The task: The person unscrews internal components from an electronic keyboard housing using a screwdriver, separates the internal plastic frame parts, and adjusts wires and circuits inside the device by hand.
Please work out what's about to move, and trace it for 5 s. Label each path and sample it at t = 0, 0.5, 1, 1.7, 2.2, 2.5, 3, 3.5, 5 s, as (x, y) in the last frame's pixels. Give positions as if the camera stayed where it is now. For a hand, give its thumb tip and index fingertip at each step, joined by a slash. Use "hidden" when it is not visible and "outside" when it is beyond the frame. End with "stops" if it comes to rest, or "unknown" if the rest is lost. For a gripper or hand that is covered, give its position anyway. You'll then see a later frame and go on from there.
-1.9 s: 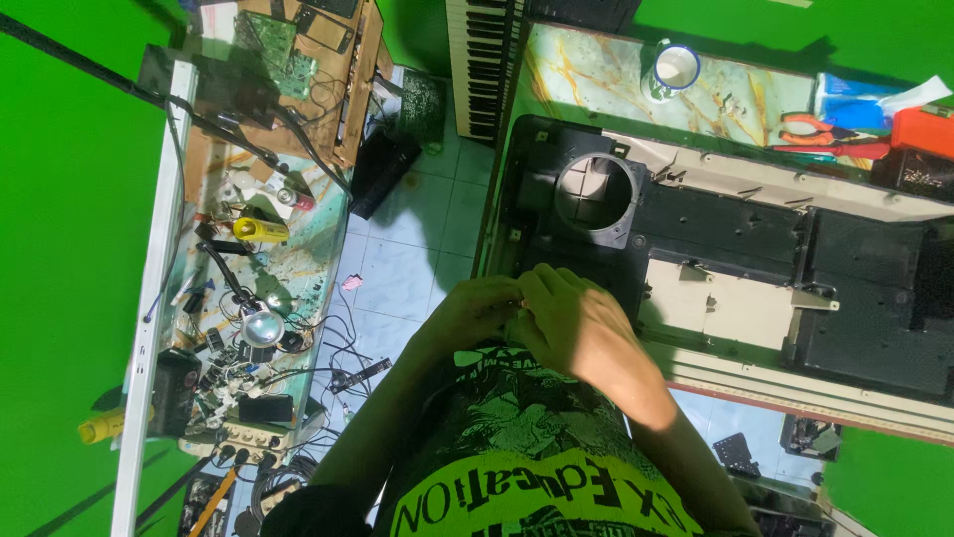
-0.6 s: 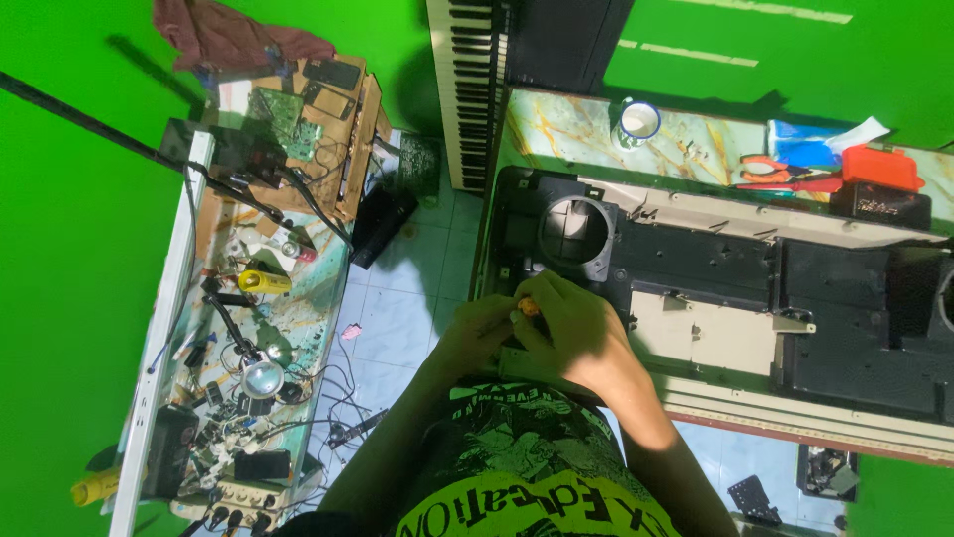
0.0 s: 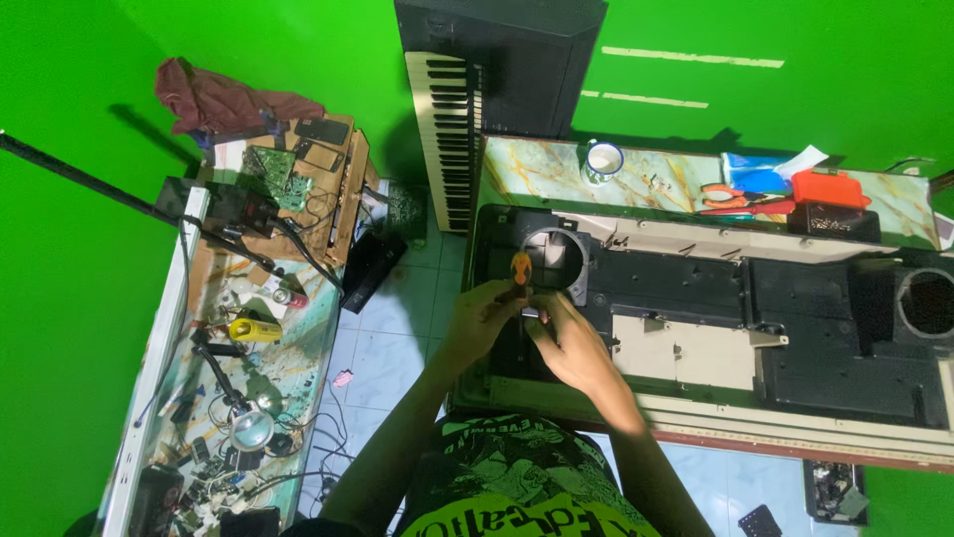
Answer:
long screwdriver with orange and black handle: (523, 277) (525, 254) (541, 263) (540, 289) (541, 289) (540, 292) (540, 293) (539, 293) (549, 266)
left hand: (519, 304)/(522, 283) (529, 273)/(529, 252) (535, 303)/(535, 280) (530, 348)/(531, 329) (538, 360)/(531, 350) (538, 365)/(532, 356) (530, 381)/(528, 368) (523, 388)/(523, 376) (524, 312)/(525, 293)
right hand: (532, 325)/(535, 303) (527, 325)/(524, 321) (526, 320)/(520, 319) (521, 336)/(516, 337) (520, 332)/(515, 334) (528, 344)/(519, 349) (516, 401)/(513, 415) (508, 426)/(510, 433) (539, 306)/(539, 313)

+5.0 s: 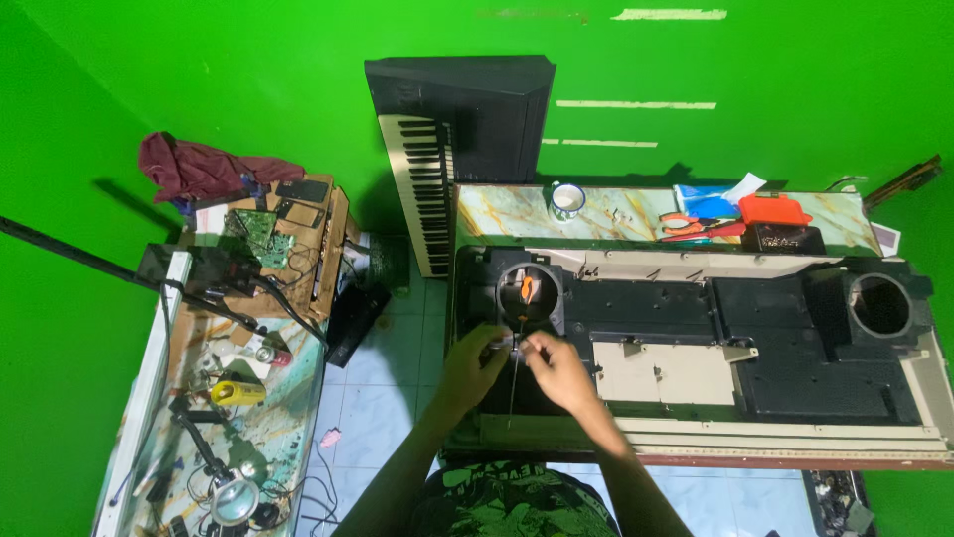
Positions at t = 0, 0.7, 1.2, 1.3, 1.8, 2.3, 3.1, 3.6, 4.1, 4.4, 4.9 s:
left hand: (508, 350)/(507, 331) (517, 323)/(516, 295) (605, 348)/(615, 318) (631, 361)/(642, 331) (716, 415)/(731, 386) (744, 398)/(763, 369) (737, 322)/(745, 289) (738, 283)/(742, 252) (698, 279)/(697, 252) (697, 289)/(693, 263) (693, 301)/(692, 278)
right hand: (521, 343)/(523, 350) (551, 311)/(554, 306) (651, 342)/(653, 338) (675, 352)/(678, 345) (743, 423)/(744, 406) (783, 410)/(783, 393) (781, 322)/(778, 311) (771, 279)/(769, 266) (735, 270)/(731, 258) (718, 277)/(716, 266) (702, 293)/(699, 283)

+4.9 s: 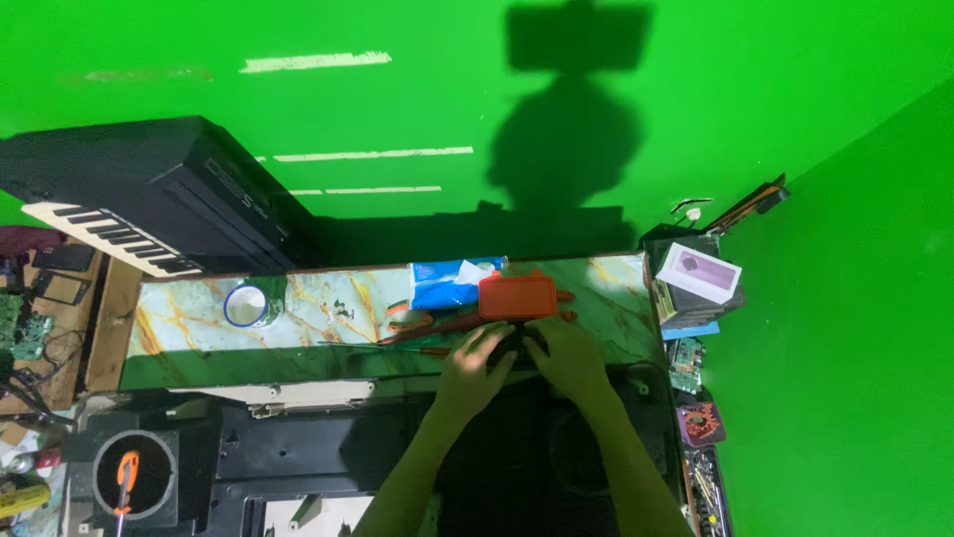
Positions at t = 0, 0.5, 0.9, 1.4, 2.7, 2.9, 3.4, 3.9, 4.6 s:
left hand: (511, 354)/(508, 327) (509, 356)/(507, 326) (498, 371)/(496, 335) (484, 397)/(481, 362) (418, 488)/(413, 454) (386, 512)/(380, 480) (315, 513)/(301, 479) (254, 474)/(242, 445) (277, 503)/(276, 469)
right hand: (528, 340)/(530, 325) (524, 344)/(525, 328) (526, 356)/(525, 330) (508, 386)/(514, 362) (436, 502)/(438, 469) (400, 508)/(403, 476) (334, 500)/(335, 467) (270, 472)/(269, 445) (329, 488)/(324, 461)

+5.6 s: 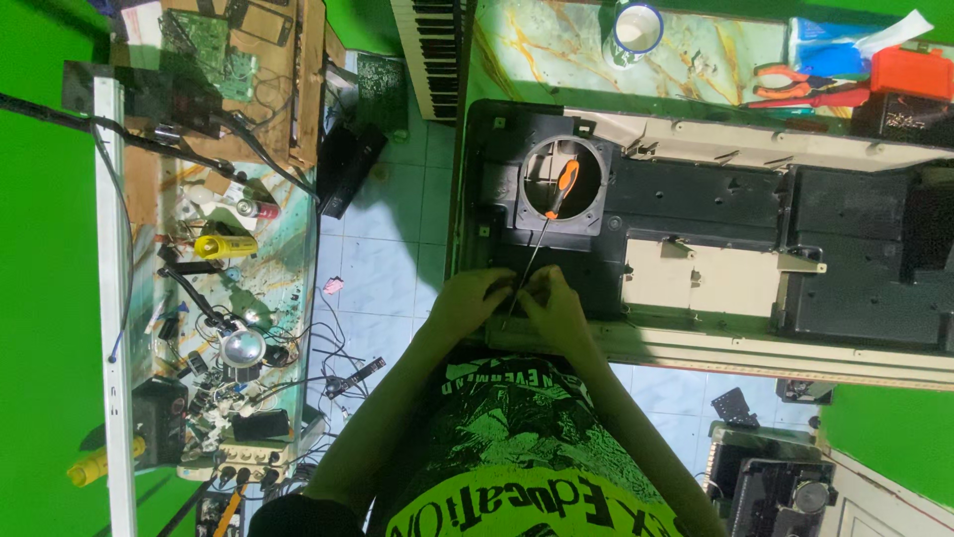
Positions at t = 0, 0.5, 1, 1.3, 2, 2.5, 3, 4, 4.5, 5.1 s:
long screwdriver with orange and black handle: (550, 216) (548, 214) (539, 215) (523, 252) (560, 333) (549, 329) (512, 275) (500, 267) (504, 261) (504, 269)
left hand: (509, 290)/(511, 272) (517, 287)/(517, 268) (516, 265)/(516, 252) (514, 264)/(514, 251) (514, 273)/(517, 258) (521, 264)/(524, 253) (505, 259)/(512, 255) (504, 270)/(507, 264) stops
right hand: (517, 291)/(532, 279) (514, 282)/(512, 267) (514, 271)/(514, 257) (515, 271)/(515, 255) (537, 300)/(528, 262) (545, 271)/(524, 270) (531, 250)/(510, 250) (523, 263)/(507, 263) (523, 264)/(507, 265) (519, 272)/(504, 281)

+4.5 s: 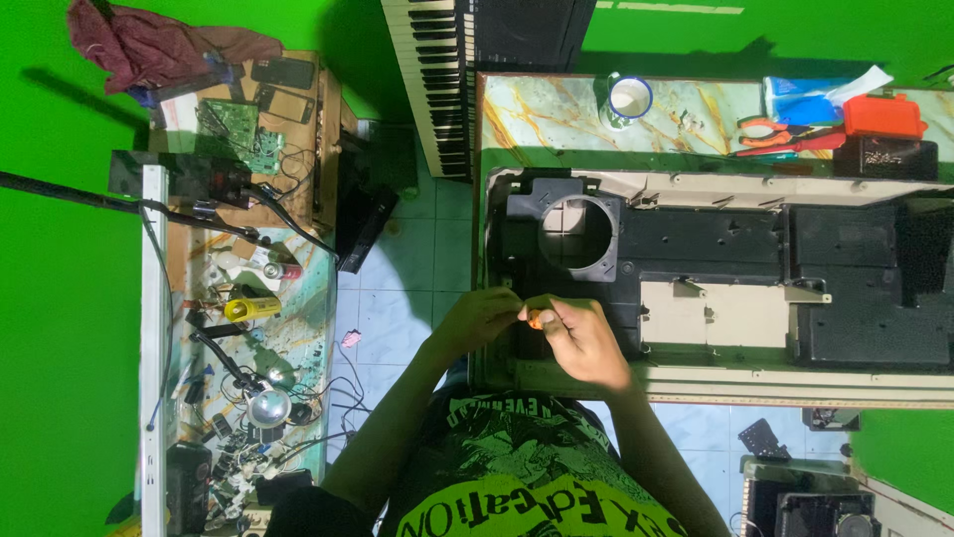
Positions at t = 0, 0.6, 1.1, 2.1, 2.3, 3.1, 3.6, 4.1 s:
right hand: (540, 310)/(524, 312) (536, 317)/(521, 327) (532, 319)/(517, 317) (522, 306)/(540, 302) (521, 310)/(538, 301) (524, 312)/(537, 304) (513, 302)/(534, 297) (510, 309)/(526, 297)

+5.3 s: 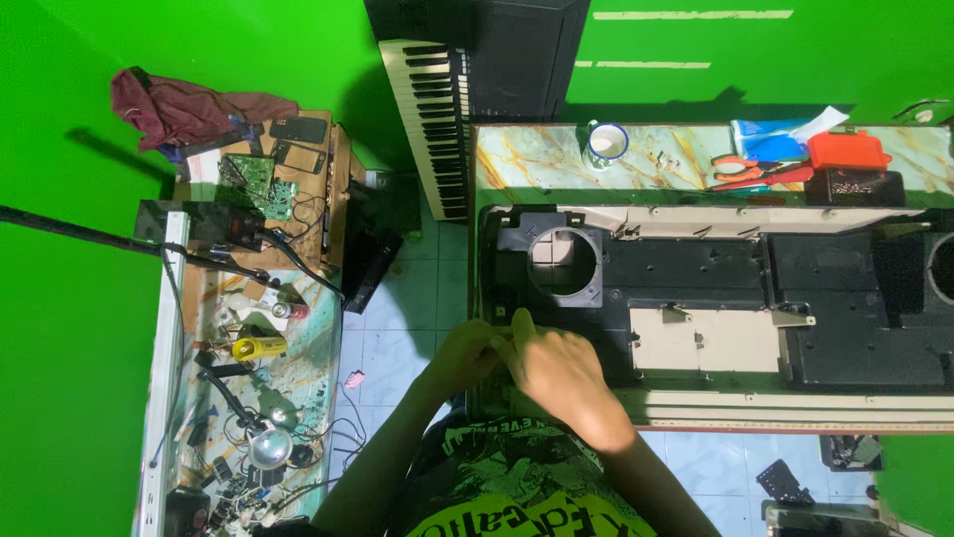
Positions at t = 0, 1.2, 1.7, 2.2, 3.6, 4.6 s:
left hand: (502, 350)/(519, 331) (517, 348)/(511, 341) (518, 346)/(513, 345) (507, 355)/(510, 348) (503, 354)/(513, 340) (509, 345)/(507, 337)
right hand: (523, 356)/(535, 369) (518, 346)/(529, 338) (517, 336)/(527, 324) (514, 338)/(520, 315) stops

